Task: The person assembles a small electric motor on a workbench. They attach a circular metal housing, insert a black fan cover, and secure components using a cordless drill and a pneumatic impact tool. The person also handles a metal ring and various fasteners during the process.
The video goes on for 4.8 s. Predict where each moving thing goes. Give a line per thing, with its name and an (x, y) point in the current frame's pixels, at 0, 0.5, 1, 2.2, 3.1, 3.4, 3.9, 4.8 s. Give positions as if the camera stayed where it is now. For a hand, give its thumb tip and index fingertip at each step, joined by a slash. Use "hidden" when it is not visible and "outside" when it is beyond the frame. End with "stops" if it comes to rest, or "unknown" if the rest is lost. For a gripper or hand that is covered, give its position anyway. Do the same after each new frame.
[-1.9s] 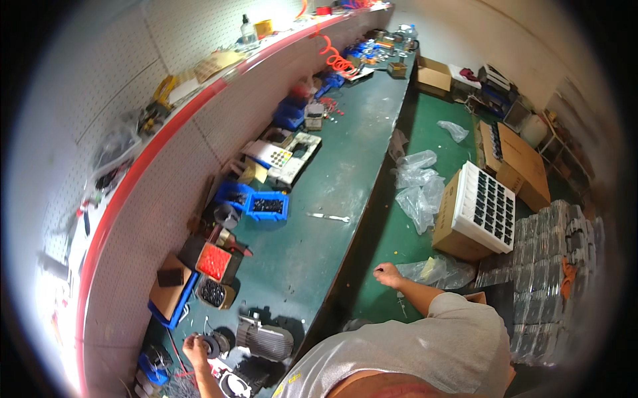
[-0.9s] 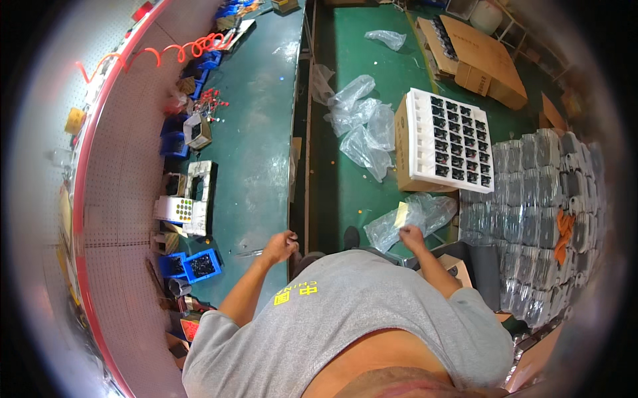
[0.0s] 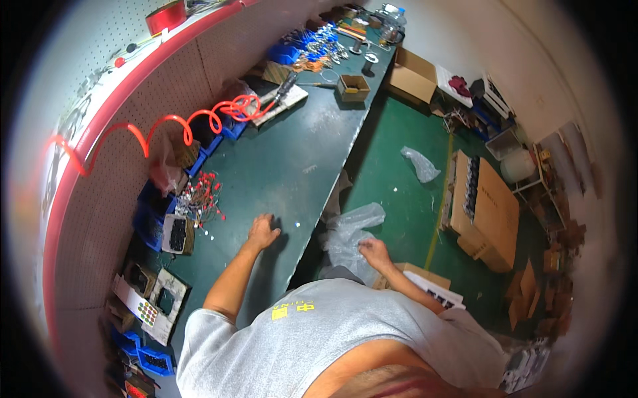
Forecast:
thin gray gasket ring: (330, 75) (330, 75) (326, 74) hidden (295, 96) (272, 252) outside outside
left hand: (277, 232)/(271, 215) (294, 190)/(269, 173) (298, 197)/(271, 181) (312, 319)/(308, 323) (348, 309)/(348, 314) (299, 293)/(297, 292) outside outside
right hand: (359, 248)/(359, 243) (324, 103)/(323, 100) (322, 85)/(321, 84) (318, 140)/(318, 136) (298, 101)/(300, 100) (269, 245)/(266, 243) (280, 397)/outside outside

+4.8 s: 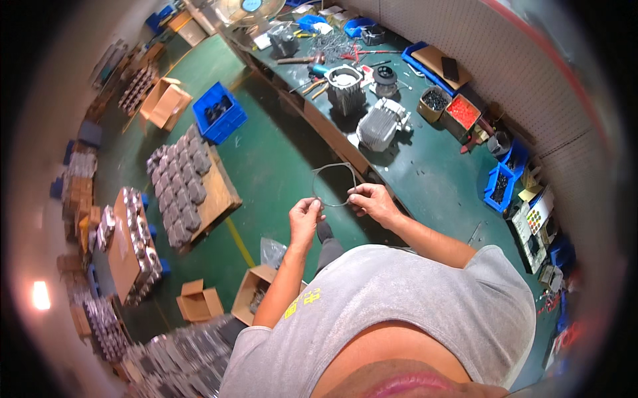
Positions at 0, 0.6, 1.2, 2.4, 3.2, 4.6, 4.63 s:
thin gray gasket ring: (334, 185) (324, 96) (348, 85) stops
left hand: (318, 201)/(320, 200) (305, 101)/(307, 101) (332, 78)/(331, 80) (328, 87)/(331, 84) stops
right hand: (351, 197)/(349, 196) (344, 123)/(346, 122) (348, 104)/(354, 104) (342, 102)/(349, 103) stops

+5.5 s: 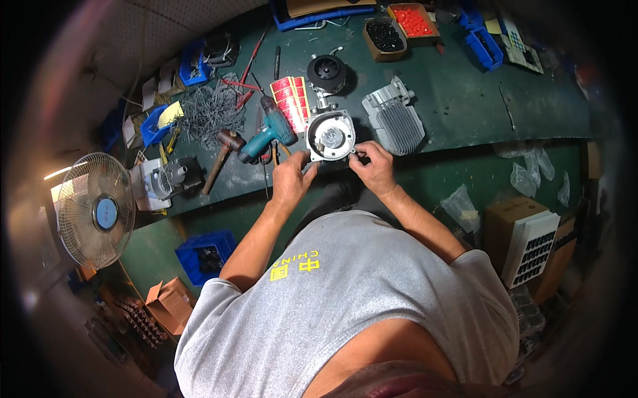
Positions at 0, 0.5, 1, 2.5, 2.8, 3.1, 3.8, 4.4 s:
black fan rotor assembly: (326, 73) (326, 73) (327, 74) (329, 129) (331, 129) (331, 132) (328, 131) (336, 131)
left hand: (316, 165)/(308, 156) (313, 163)/(304, 152) (323, 71)/(314, 78) (296, 130)/(297, 132) (300, 130)/(300, 134) (302, 133)/(302, 134) (316, 164)/(308, 155) (312, 154)/(304, 142)
right hand: (354, 155)/(358, 149) (354, 156)/(358, 150) (353, 157)/(359, 152) (348, 156)/(355, 151) (349, 157)/(356, 151) (350, 158)/(357, 152) (355, 155)/(359, 148) (369, 137)/(370, 133)

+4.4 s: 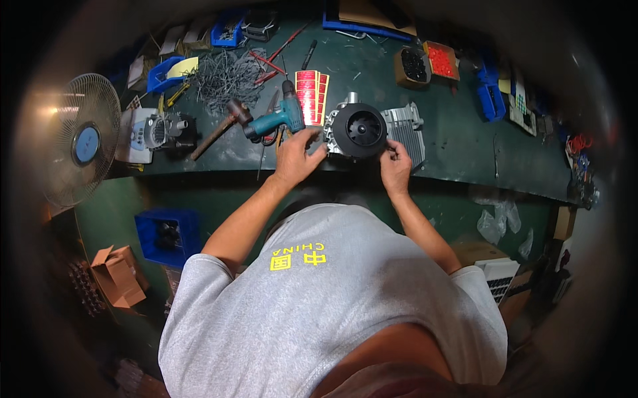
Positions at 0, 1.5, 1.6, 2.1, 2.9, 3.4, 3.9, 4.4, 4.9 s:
teal cordless drill: (279, 116) (279, 116) (279, 116) (279, 116) (279, 116) (279, 116) (288, 115) (260, 119) (201, 78)
left hand: (326, 146)/(321, 133) (334, 119)/(339, 117) (334, 119)/(338, 118) (314, 133)/(313, 126) (327, 159)/(325, 149) (272, 133)/(270, 111) (272, 131)/(273, 110) (265, 131)/(260, 117) (220, 85)/(217, 80)
right hand: (379, 146)/(381, 143) (370, 119)/(365, 119) (369, 120)/(365, 119) (381, 140)/(379, 135) (370, 162)/(373, 153) (419, 98)/(421, 95) (420, 126)/(420, 122) (416, 130)/(416, 126) (443, 148)/(443, 145)

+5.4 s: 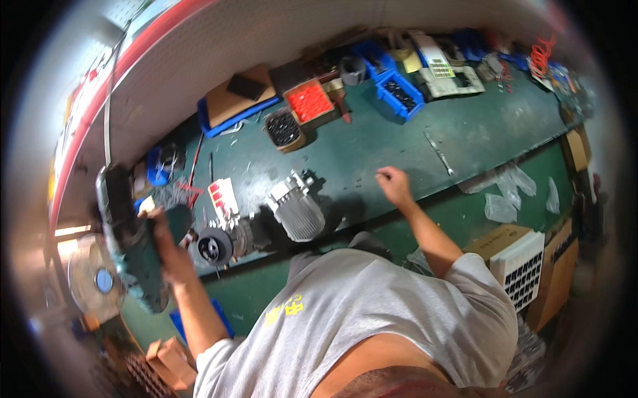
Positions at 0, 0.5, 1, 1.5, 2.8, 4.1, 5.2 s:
teal cordless drill: (135, 244) (283, 194) (404, 181) (495, 177) (539, 153) (550, 124) (538, 170)
small cardboard box of black screws: hidden (570, 113) (570, 113) (570, 113) (570, 113) (570, 113) (554, 109)
left hand: (160, 226)/(155, 209) (301, 205)/(299, 196) (410, 198)/(411, 187) (502, 189)/(501, 182) (545, 162)/(546, 158) (560, 131)/(557, 126) (550, 172)/(545, 171)
right hand: (380, 175)/(379, 172) (407, 219)/(407, 216) (443, 252)/(443, 250) (502, 243)/(501, 241) (550, 234)/(548, 234) (572, 144)/(571, 145) (557, 115)/(554, 113)

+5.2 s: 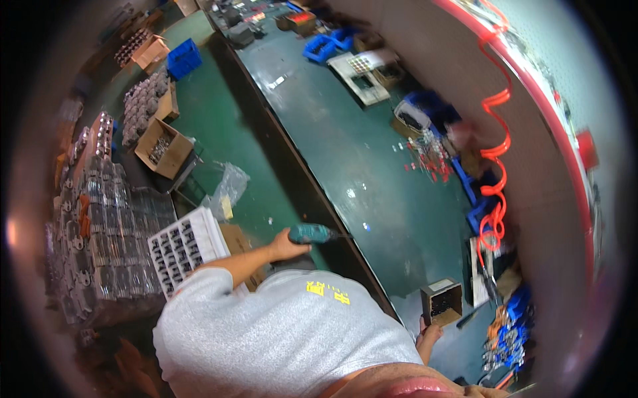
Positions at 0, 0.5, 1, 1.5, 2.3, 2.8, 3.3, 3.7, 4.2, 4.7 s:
teal cordless drill: (312, 235) (225, 184) (183, 154) (172, 108) (186, 24) (200, 3) outside outside outside outside
small cardboard box of black screws: (442, 302) (326, 146) (272, 74) (284, 40) (274, 32) stops
small black screw: hidden hidden hidden hidden hidden hidden (275, 40) (247, 9) (243, 7) (241, 10)
left hand: (309, 248)/(309, 238) (229, 192)/(228, 188) (188, 160)/(186, 159) (176, 112)/(175, 113) (185, 28)/(189, 26) (197, 8)/(202, 6) (209, 2)/(214, 1) (212, 3)/(216, 2) (210, 3)/(216, 0) outside
right hand: (435, 318)/(437, 316) (345, 163)/(342, 163) (286, 82)/(286, 84) (291, 48)/(297, 52) (289, 51)/(291, 50) (288, 48)/(293, 47) (279, 37)/(285, 37) (247, 9)/(250, 9) (244, 7)/(246, 7) (241, 10)/(242, 9)

